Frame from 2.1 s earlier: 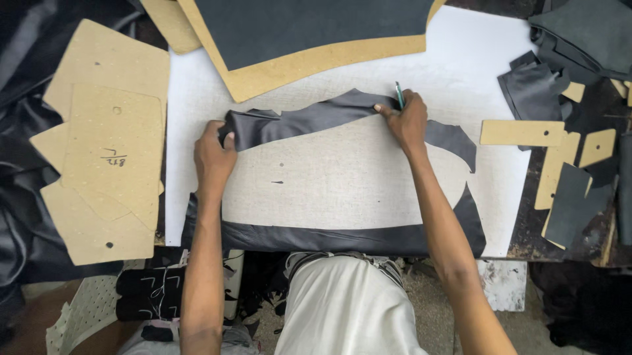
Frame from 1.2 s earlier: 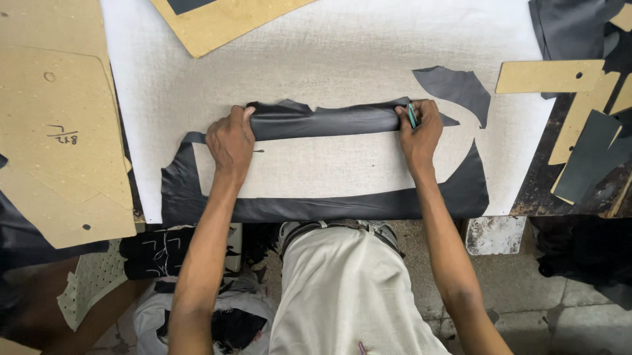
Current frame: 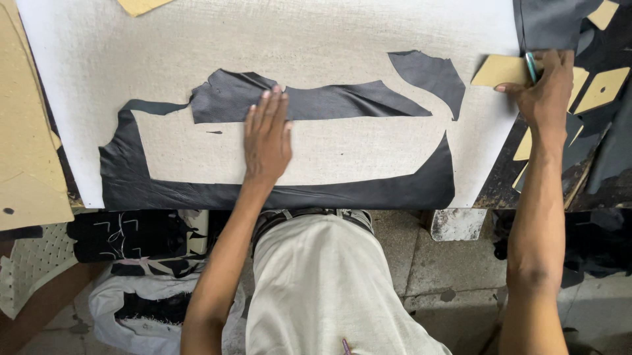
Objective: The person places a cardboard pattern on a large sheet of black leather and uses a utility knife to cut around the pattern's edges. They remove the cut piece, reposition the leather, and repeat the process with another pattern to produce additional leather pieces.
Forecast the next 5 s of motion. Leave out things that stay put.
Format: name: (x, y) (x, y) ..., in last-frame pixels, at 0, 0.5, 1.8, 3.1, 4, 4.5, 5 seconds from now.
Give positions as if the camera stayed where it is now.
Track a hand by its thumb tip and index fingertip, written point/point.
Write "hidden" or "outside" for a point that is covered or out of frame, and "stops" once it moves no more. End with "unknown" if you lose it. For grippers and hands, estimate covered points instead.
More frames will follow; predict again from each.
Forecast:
teal utility knife: (531, 67) (390, 92) (391, 123) (399, 111) (311, 39) (316, 89) (394, 100)
large black leather sheet: (286, 195) (275, 194) (265, 197) stops
small rectangular cardboard pattern: (513, 71) (362, 91) (331, 107) (324, 105) (323, 111) (302, 105) (314, 105)
left hand: (290, 121)/(281, 92) (222, 84)/(215, 90) (290, 126)/(289, 114) (335, 143)/(314, 110) (363, 150)/(352, 107) (361, 150)/(350, 110) (354, 154)/(345, 118)
right hand: (503, 82)/(530, 67) (374, 102)/(385, 80) (373, 122)/(384, 106) (379, 111)/(384, 98) (325, 91)/(304, 102) (327, 90)/(315, 80) (353, 106)/(331, 82)

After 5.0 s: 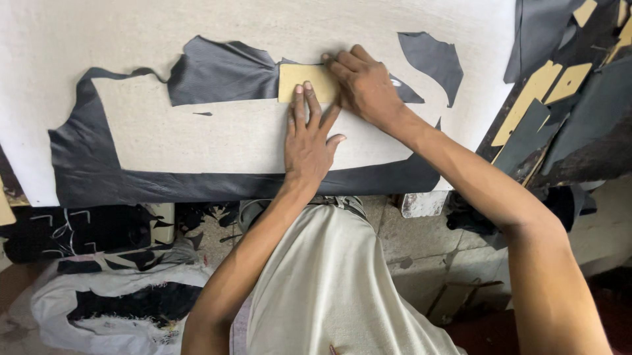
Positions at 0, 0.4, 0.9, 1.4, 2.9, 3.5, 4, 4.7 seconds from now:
teal utility knife: (393, 82) (398, 85) (378, 109) (389, 88) (448, 125) (371, 116) (297, 107) (396, 84)
large black leather sheet: (247, 185) (247, 185) (247, 185) (247, 185) (247, 185) (223, 173) (249, 179) (282, 190)
small rectangular cardboard pattern: (321, 84) (326, 84) (327, 84) (319, 130) (486, 59) (511, 31) stops
wrinkled black leather scrap: (223, 73) (223, 73) (223, 73) (223, 73) (223, 73) (223, 73) (223, 73) (245, 66)
small triangular leather scrap: hidden hidden (396, 93) (396, 93) (396, 93) (396, 93) (396, 93) (382, 87)
left hand: (346, 137)/(338, 98) (353, 121)/(357, 80) (349, 117)/(361, 82) (333, 163)/(348, 128) (216, 128)/(217, 119) (93, 112)/(64, 115) (138, 87)/(109, 77) (244, 84)/(229, 60)
right hand: (348, 85)/(328, 57) (399, 94)/(400, 79) (378, 116)/(380, 102) (377, 89)/(383, 90) (501, 78)/(476, 76) (126, 114)/(95, 88) (295, 115)/(301, 109) (379, 96)/(394, 87)

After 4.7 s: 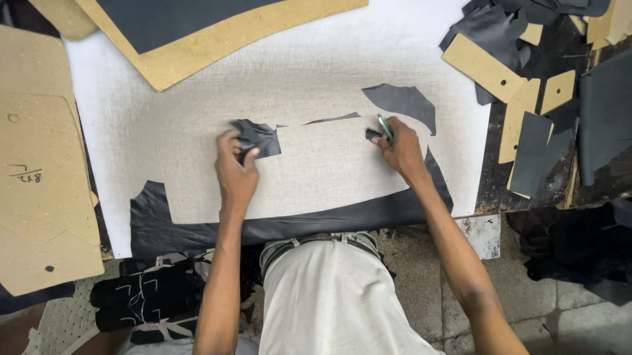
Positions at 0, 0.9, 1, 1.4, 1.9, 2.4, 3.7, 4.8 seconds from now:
teal utility knife: (385, 129) (322, 168) (295, 185) (257, 237) (347, 163) (458, 247) (472, 112) (430, 201)
large black leather sheet: (291, 226) (291, 226) (291, 226) (291, 226) (291, 226) (284, 227) (282, 156) (278, 159)
wrinkled black leather scrap: (257, 139) (292, 184) (266, 206) (237, 263) hidden hidden hidden hidden
thin leather sliver: (333, 118) (333, 118) (333, 118) (333, 118) (329, 175) (427, 279) hidden hidden
left hand: (259, 152)/(246, 138) (299, 194)/(292, 170) (271, 218)/(266, 202) (232, 272)/(227, 266) (174, 251)/(164, 235) (164, 241)/(130, 231) (74, 107)/(64, 101) (135, 226)/(128, 233)
right hand: (373, 142)/(384, 132) (300, 183)/(300, 177) (278, 210)/(278, 201) (261, 253)/(248, 246) (339, 171)/(344, 162) (443, 245)/(450, 245) (453, 109)/(458, 103) (412, 198)/(422, 211)

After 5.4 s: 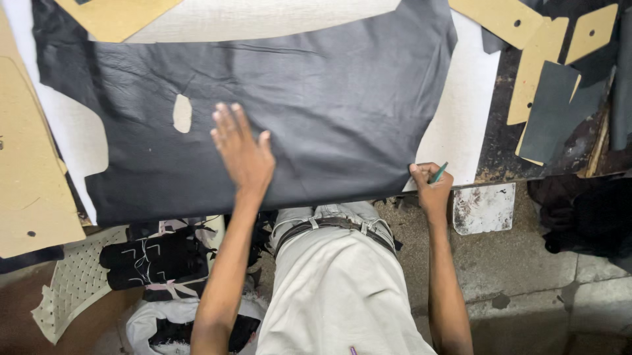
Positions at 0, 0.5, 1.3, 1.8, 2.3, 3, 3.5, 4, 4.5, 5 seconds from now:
teal utility knife: (438, 174) (432, 174) (422, 152) (366, 91) (296, 83) (257, 90) (328, 160) (405, 26) (368, 87) (389, 168)
large black leather sheet: (276, 123) (265, 121) (262, 123) (260, 132) (291, 161) (282, 162) (264, 157) (275, 127) (271, 127) (277, 121)
left hand: (266, 134)/(233, 108) (405, 139)/(405, 104) (211, 75)/(192, 39) (190, 68)/(181, 59) (243, 181)/(240, 173) (235, 160)/(227, 157) (154, 108)/(151, 93) (122, 99)/(105, 88) (86, 45)/(79, 21) outside
right hand: (411, 165)/(412, 171) (407, 168)/(407, 171) (415, 138)/(399, 145) (348, 83)/(352, 85) (276, 92)/(287, 85) (268, 103)/(270, 91) (310, 160)/(309, 154) (388, 9)/outside (377, 87)/(360, 56) (379, 152)/(366, 157)

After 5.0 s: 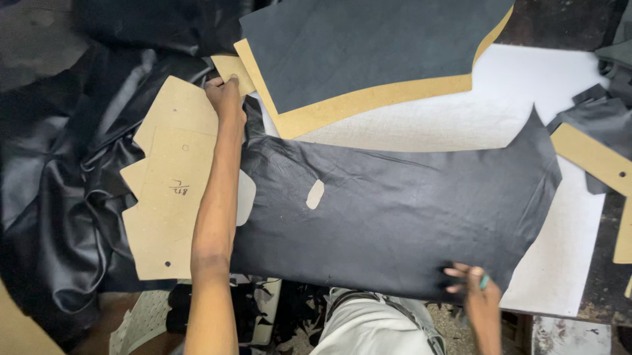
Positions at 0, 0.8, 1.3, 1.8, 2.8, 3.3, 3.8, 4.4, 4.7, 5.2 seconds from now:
teal utility knife: (484, 282) (393, 107) (474, 113) (491, 288) (526, 294) (537, 295) (532, 269) (558, 217) (548, 266) (553, 254)
large cardboard pattern with taped corner: (233, 71) (246, 62) (243, 94) (339, 266) (415, 214) (413, 213) (421, 215) (438, 211) (434, 211) (430, 210)
large curved cardboard pattern topped with grey leather: (375, 49) (361, 16) (401, 5) (401, 5) hidden hidden hidden hidden hidden hidden
left hand: (235, 74)/(229, 71) (292, 108)/(298, 107) (258, 121)/(267, 116) (278, 338)/(278, 306) (323, 266)/(317, 245) (321, 269)/(317, 251) (317, 233)/(314, 221) (307, 196)/(320, 193) (322, 260)/(317, 240) (325, 267)/(319, 247)
right hand: (475, 264)/(457, 265) (391, 75)/(388, 81) (457, 100)/(453, 89) (517, 263)/(474, 256) (502, 284)/(516, 268) (521, 288)/(527, 281) (511, 263)/(513, 256) (537, 213)/(534, 207) (521, 259)/(524, 249) (525, 251)/(526, 241)

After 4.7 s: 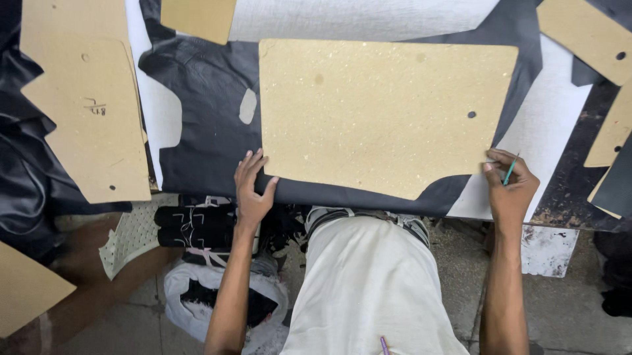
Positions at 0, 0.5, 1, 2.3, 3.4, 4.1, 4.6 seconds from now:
teal utility knife: (511, 171) (520, 157) (521, 160) (545, 151) (495, 154) (505, 164) (517, 158)
large cardboard pattern with taped corner: (380, 113) (379, 114) (357, 113) (373, 106) (353, 130) (352, 144) (353, 150)
left hand: (273, 177)/(264, 157) (278, 184)/(268, 164) (273, 187)/(265, 170) (279, 183)/(278, 170) (476, 136)/(483, 110) (478, 135)/(480, 109) (475, 135)/(469, 115)
right hand: (484, 164)/(488, 154) (492, 156)/(494, 145) (500, 157)/(493, 149) (515, 145)/(519, 138) (476, 159)/(490, 168) (482, 163)/(495, 166) (490, 170)/(498, 156)

